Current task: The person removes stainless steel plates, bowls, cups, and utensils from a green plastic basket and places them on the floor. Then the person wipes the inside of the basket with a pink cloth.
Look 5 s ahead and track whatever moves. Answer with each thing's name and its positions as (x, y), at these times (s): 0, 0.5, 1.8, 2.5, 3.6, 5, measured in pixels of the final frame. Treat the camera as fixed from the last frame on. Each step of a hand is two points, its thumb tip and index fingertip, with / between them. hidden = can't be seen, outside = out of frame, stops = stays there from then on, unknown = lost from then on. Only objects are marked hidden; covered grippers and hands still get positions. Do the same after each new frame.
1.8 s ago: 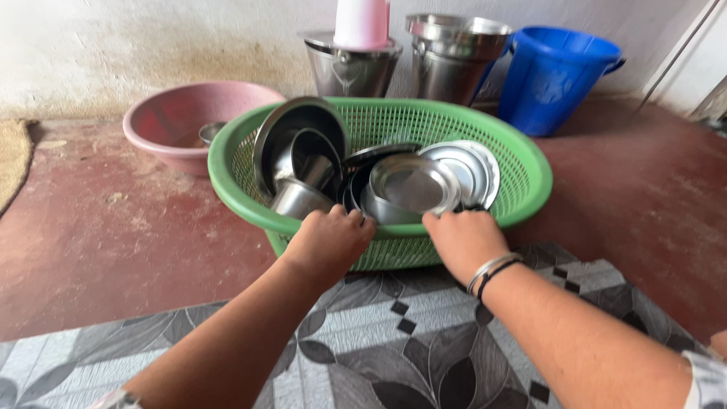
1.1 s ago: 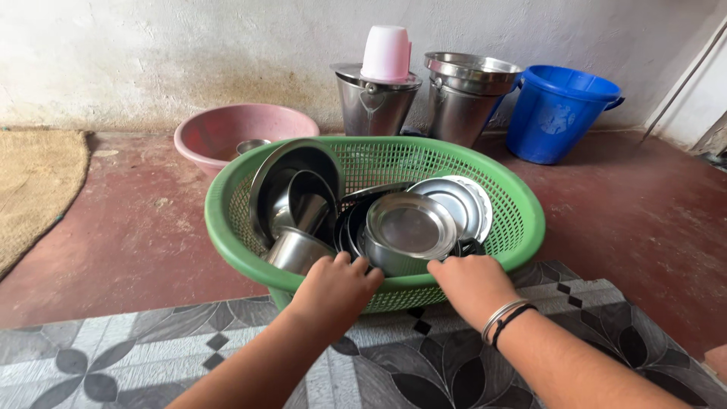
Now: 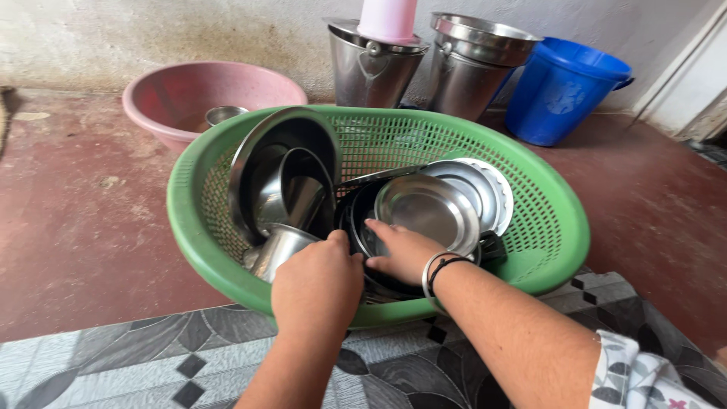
green plastic basket: (378, 214) (389, 213) (395, 214) stops
steel bowl covered with a plate: (426, 218) (429, 221) (643, 342) (604, 373) (597, 331) (597, 331)
pink cloth: hidden hidden hidden outside outside (288, 352)
left hand: (358, 257)/(337, 260) (358, 255)/(339, 259) (595, 346)/(555, 327) (583, 386)/(551, 370) (593, 400)/(590, 362) (296, 221)/(301, 213)
right hand: (369, 264)/(368, 218) (382, 273)/(403, 256) outside outside outside (280, 312)/(269, 253)

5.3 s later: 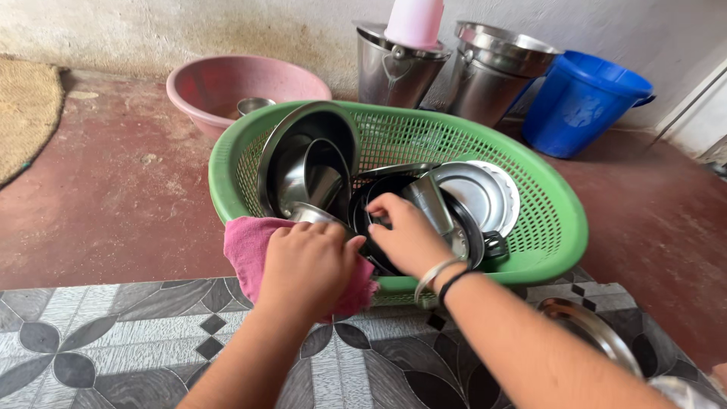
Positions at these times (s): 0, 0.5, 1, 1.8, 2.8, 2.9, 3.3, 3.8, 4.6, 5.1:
green plastic basket: (398, 199) (404, 201) (416, 196) (425, 201) (415, 200) (412, 202) (387, 207) (371, 204) stops
pink cloth: (290, 267) (313, 281) (334, 279) (321, 279) (337, 277) (338, 277) (308, 272) (262, 257) stops
large steel bowl with orange-handled saucepan: (309, 162) (309, 162) (329, 147) (331, 150) (350, 105) (365, 93) (548, 107) outside (622, 339) (635, 355)
left hand: (355, 232)/(337, 238) (336, 203)/(321, 199) (315, 190)/(291, 149) (322, 199)/(304, 168) (319, 195)/(277, 158) (320, 195)/(280, 157) (340, 208)/(314, 184) (609, 307)/(584, 249) (517, 337)/(523, 259) (527, 349)/(525, 261)
right hand: (370, 227)/(371, 209) (294, 154)/(315, 129) (263, 148)/(300, 138) (274, 147)/(296, 154) (405, 86)/(405, 88) (428, 75)/(427, 78) (698, 60)/(683, 57) outside (609, 393)/(604, 384) outside/(597, 359)

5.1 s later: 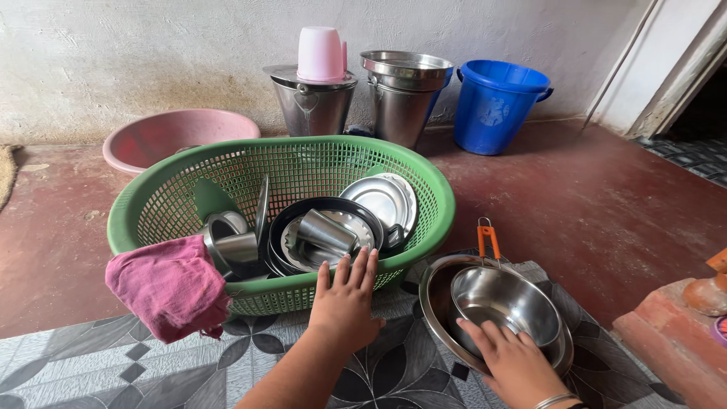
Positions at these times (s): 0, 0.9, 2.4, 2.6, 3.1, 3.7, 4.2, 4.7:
green plastic basket: (284, 219) (293, 208) (264, 210) (260, 209) (245, 214) (300, 206) stops
pink cloth: (168, 286) (168, 282) (172, 286) (169, 289) (149, 284) (179, 280) stops
large steel bowl with orange-handled saucepan: (498, 312) (487, 294) stops
small steel pot: (232, 247) (232, 247) (256, 226) (257, 224) (342, 192) (524, 282) (507, 291) (491, 281)
left hand: (381, 324)/(370, 250) (215, 256)/(194, 278) (206, 260)/(196, 277) (205, 260)/(196, 276) (206, 255)/(203, 261) (368, 320)/(352, 255) (380, 316)/(369, 251) (310, 254)/(296, 241)
right hand: (488, 382)/(468, 322) (253, 241)/(257, 209) (285, 215)/(273, 215) (291, 222)/(280, 218) (367, 161)/(360, 160) (521, 311)/(521, 293) (498, 318)/(500, 316) (433, 231)/(439, 231)

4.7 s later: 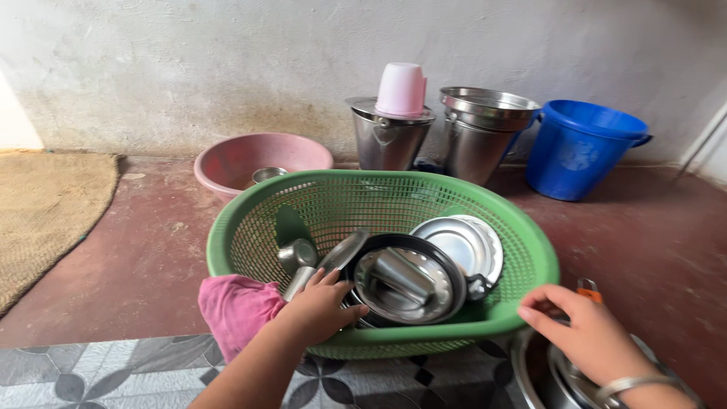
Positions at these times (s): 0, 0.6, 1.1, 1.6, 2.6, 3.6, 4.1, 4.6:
green plastic basket: (383, 259) (341, 241) (323, 243) (323, 259) (329, 284) (329, 284) (329, 284) (331, 249)
black pan with scalloped steel plate: (404, 282) (406, 274) (389, 275) (402, 252) outside outside outside outside
steel tumbler: (403, 276) (403, 276) (403, 276) (408, 217) outside outside outside outside
left hand: (367, 311)/(352, 290) (343, 294)/(330, 279) (315, 291)/(310, 276) (321, 281)/(324, 278) outside outside/(306, 388) outside/(316, 392) (314, 270)/(316, 244)
right hand: (519, 312)/(525, 312) (359, 317)/(369, 306) (360, 306)/(370, 299) (380, 296)/(398, 291) outside outside outside (387, 266)/(394, 244)

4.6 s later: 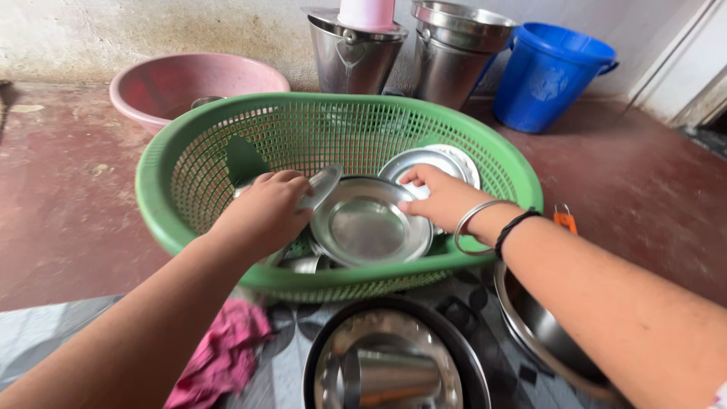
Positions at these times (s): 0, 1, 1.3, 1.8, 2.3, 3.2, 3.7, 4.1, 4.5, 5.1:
green plastic basket: (338, 193) (322, 204) (322, 206) (326, 199) (332, 200) (335, 194) (358, 217) stops
stack of large steel plates: (370, 223) (367, 235) (365, 231) (376, 221) (387, 224) (463, 184) (516, 270) (468, 379) (417, 380) (466, 361)
left hand: (316, 219)/(315, 188) (299, 276)/(292, 228) (297, 289)/(293, 240) (291, 288)/(293, 236) (283, 277)/(291, 235) (297, 231)/(290, 221) (420, 243)/(401, 233) (367, 389)/(347, 353) (319, 375)/(314, 362) outside/(361, 407)
right hand: (401, 212)/(403, 187) (398, 250)/(416, 250) (406, 258)/(409, 262) (415, 232)/(417, 235) (429, 224)/(428, 226) (531, 184)/(531, 184) (659, 277)/(632, 285) (598, 400)/(576, 374) (521, 389)/(511, 384) (571, 391)/(561, 384)

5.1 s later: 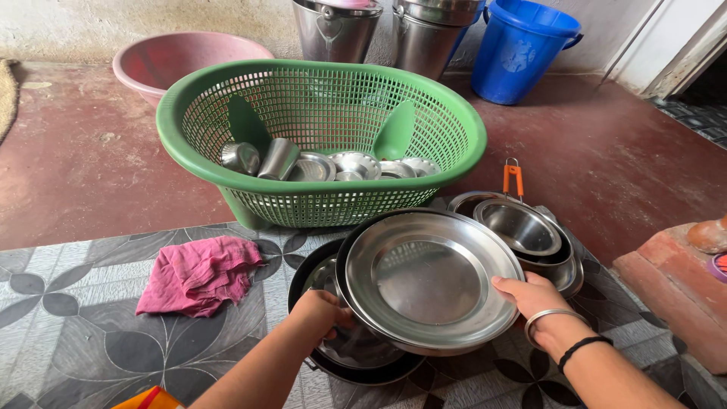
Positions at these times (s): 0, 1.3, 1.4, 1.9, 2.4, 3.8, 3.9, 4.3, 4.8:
green plastic basket: (321, 139) (321, 139) (321, 139) (321, 139) (321, 139) (292, 130) (289, 126) (280, 129) (281, 130)
steel tumbler: hidden (249, 249) (274, 252) (387, 289) stops
stack of large steel plates: (429, 278) (379, 297) (381, 297) (371, 306) stops
small flat steel lid: (310, 169) (310, 169) (310, 169) (310, 169) (310, 169) (302, 164) (302, 160) (346, 176) (349, 188)
small scalloped steel plate: (354, 166) (354, 166) (354, 166) (354, 166) (354, 166) (354, 166) (354, 166) (354, 166) (364, 185)
left hand: (349, 312)/(340, 308) (230, 232)/(220, 234) (241, 227)/(237, 232) (352, 275)/(356, 276) (369, 224)/(359, 225) (269, 198)/(262, 167) (267, 198)/(260, 166) (259, 195)/(254, 169) (259, 199)/(254, 172)
right hand: (498, 277)/(494, 276) (431, 286)/(455, 289) (431, 278)/(456, 277) (444, 222)/(433, 233) (421, 202)/(428, 202) (316, 174)/(325, 182) (321, 169)/(325, 172) (372, 168)/(389, 164) (380, 180)/(410, 176)

